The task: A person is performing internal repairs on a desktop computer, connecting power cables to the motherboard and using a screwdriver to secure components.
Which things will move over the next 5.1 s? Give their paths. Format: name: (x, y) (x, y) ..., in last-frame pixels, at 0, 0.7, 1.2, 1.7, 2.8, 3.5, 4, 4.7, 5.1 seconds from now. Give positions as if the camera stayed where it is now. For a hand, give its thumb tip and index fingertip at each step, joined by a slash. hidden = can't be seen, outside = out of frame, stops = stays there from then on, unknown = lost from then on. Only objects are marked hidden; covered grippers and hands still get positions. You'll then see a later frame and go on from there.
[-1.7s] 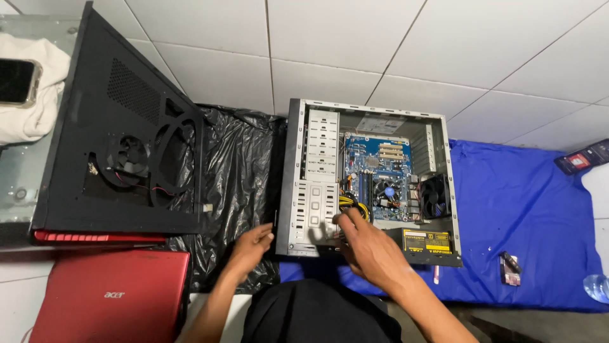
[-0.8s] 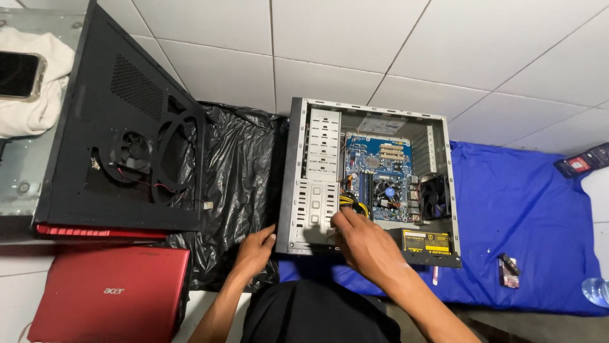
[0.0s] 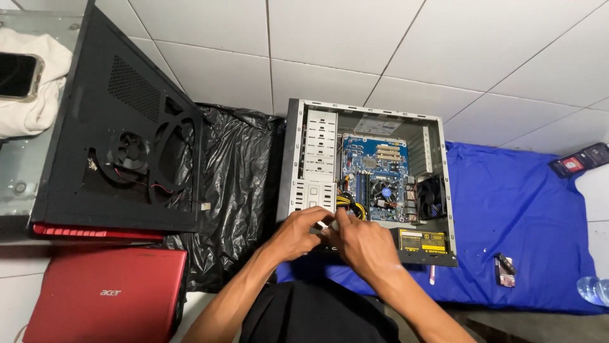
screwdriver with stars-and-stripes handle: (329, 224) (329, 222) (330, 227) (336, 228) (341, 233) (505, 258) (481, 265) (492, 261) (498, 264)
left hand: (320, 238)/(335, 227) (312, 243)/(333, 231) (304, 226)/(309, 212) (263, 238)/(262, 225) (268, 237)/(271, 225) (242, 246)/(237, 230) unknown
right hand: (339, 233)/(343, 225) (336, 231)/(338, 226) (329, 234)/(336, 222) (336, 236)/(335, 209) (332, 236)/(335, 213) (491, 254)/(497, 252) (476, 263)/(477, 262) (488, 262)/(489, 261) (491, 261)/(490, 263)

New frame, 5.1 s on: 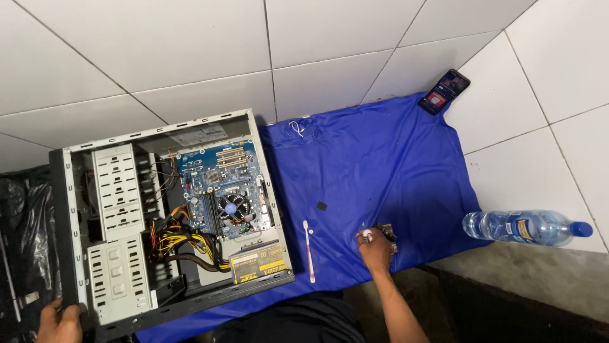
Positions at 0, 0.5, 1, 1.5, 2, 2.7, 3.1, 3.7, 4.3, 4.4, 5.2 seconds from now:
screwdriver with stars-and-stripes handle: (367, 235) (334, 241) (221, 288) (204, 294) (225, 309) (352, 241) (368, 200) (331, 215) (247, 288) (245, 287) (199, 286)
left hand: (75, 310)/(62, 304) (178, 272)/(181, 261) (205, 281)/(212, 270) (144, 300)/(144, 289) (216, 297)/(220, 295) (246, 284)/(254, 265) (253, 281)/(258, 265) (250, 269)/(255, 260) (204, 277)/(204, 276) (195, 276)/(198, 270) (156, 286)/(153, 272)
right hand: (359, 236)/(362, 236) (316, 244)/(315, 238) (204, 291)/(200, 278) (198, 301)/(225, 256) (215, 314)/(203, 301) (346, 244)/(350, 238) (367, 205)/(371, 200) (316, 221)/(313, 220) (228, 270)/(224, 277) (231, 269)/(224, 263) (210, 298)/(223, 262)

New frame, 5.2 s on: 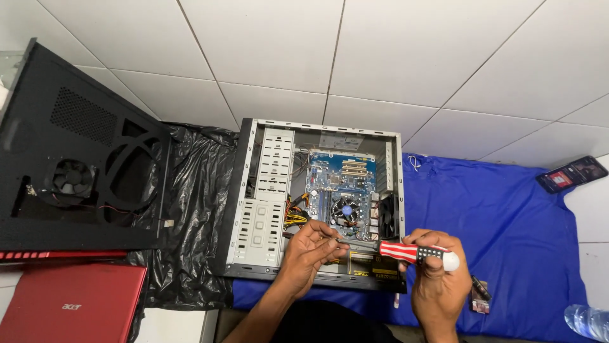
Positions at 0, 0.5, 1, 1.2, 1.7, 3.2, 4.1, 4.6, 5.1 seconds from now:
screwdriver with stars-and-stripes handle: (407, 252) (373, 239) (329, 252) (324, 253) (266, 252) hidden (245, 274) hidden hidden
left hand: (335, 245)/(331, 234) (310, 233)/(308, 225) (265, 252)/(269, 244) (258, 257)/(262, 244) (222, 251)/(215, 232) (212, 249)/(216, 224) (214, 253)/(217, 245) (226, 252)/(229, 240) (224, 264)/(214, 243)
right hand: (435, 261)/(422, 241) (380, 239)/(387, 230) (335, 254)/(339, 250) (332, 256)/(337, 248) (266, 257)/(280, 244) (205, 247)/(216, 234) (214, 240)/(217, 232) (211, 251)/(219, 241) (227, 250)/(229, 238)

